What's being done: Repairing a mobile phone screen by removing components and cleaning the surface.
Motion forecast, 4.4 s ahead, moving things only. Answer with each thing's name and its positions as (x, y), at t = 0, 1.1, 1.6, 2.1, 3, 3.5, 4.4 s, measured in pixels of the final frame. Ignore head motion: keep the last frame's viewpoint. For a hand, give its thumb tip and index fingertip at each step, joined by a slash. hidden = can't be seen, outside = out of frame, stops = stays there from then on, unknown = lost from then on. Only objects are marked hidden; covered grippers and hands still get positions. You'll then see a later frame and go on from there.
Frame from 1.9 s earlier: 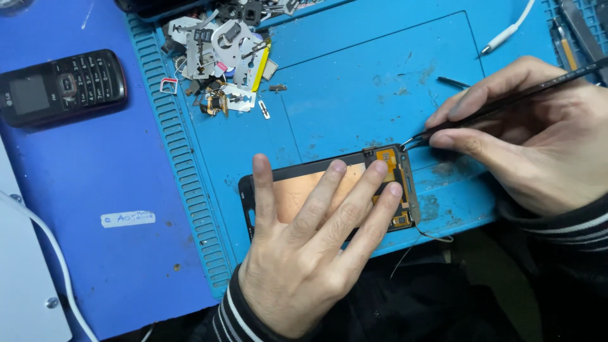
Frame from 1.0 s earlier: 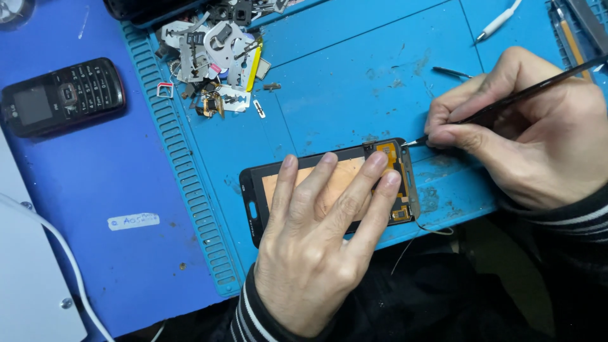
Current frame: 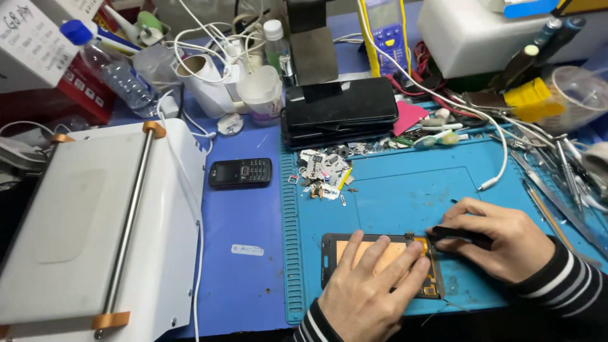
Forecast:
black tweezers: (465, 237) (443, 250) (475, 295) (483, 301) (447, 280) (449, 322) outside
thin translucent adhesive strip: (439, 273) (439, 273) (435, 278) (439, 277) (441, 284) (441, 297) outside
left hand: (407, 291)/(424, 258) (411, 284)/(422, 261) (404, 284)/(418, 255) (403, 281)/(420, 250) (407, 280)/(418, 251) (408, 275)/(418, 248) (400, 273)/(423, 250)
right hand: (455, 247)/(438, 237) (457, 249)/(442, 236) (466, 280)/(452, 262) (472, 278)/(462, 262) (457, 265)/(442, 256) (463, 311)/(447, 285) outside

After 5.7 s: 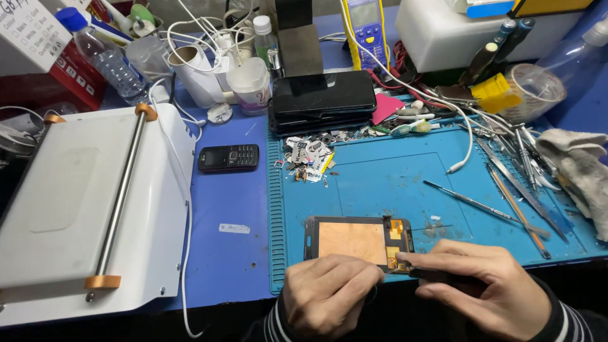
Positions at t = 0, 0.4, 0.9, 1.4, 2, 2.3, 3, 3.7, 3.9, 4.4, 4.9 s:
black tweezers: (447, 278) (502, 177) (491, 202) stops
thin translucent adhesive strip: (389, 269) (372, 247) (382, 260) (384, 266) hidden hidden (376, 289) (393, 292) (386, 280) (385, 282) (385, 285)
left hand: (372, 277)/(378, 272) (351, 262)/(358, 255) (379, 272)/(380, 266) (380, 266)/(376, 257) (393, 287)/(396, 286) (395, 293)/(405, 277) (375, 269)/(375, 263) (386, 282)/(382, 269) (373, 272)/(376, 264) (393, 284)/(394, 274) (380, 288)/(383, 285)
right hand: (429, 297)/(400, 262) (510, 193)/(506, 158) (400, 285)/(390, 260) (397, 281)/(398, 271) (398, 298)/(382, 284) (412, 284)/(405, 280) (390, 298)/(381, 274) (394, 279)/(389, 268) (398, 273)/(380, 263) (404, 279)/(407, 248) (385, 306)/(366, 262)

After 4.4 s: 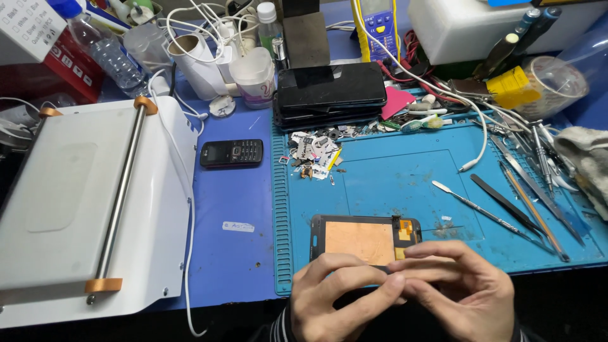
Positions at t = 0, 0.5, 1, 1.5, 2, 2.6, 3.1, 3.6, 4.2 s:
thin translucent adhesive strip: (394, 289) (394, 292) (392, 284) (391, 277) (389, 272) hidden hidden hidden hidden
left hand: (403, 291)/(405, 280) (389, 295)/(393, 292) (397, 294)/(402, 284) (391, 303)/(399, 296) (385, 288)/(388, 286) (389, 295)/(389, 282) (376, 271)/(379, 255) (386, 273)/(384, 255) (390, 293)/(374, 305)
right hand: (411, 285)/(415, 253) (392, 314)/(372, 267) (411, 293)/(405, 272) (402, 309)/(400, 230) (404, 293)/(398, 276) (397, 295)/(407, 263) (399, 286)/(391, 242) (394, 290)/(389, 264) (394, 308)/(392, 298)

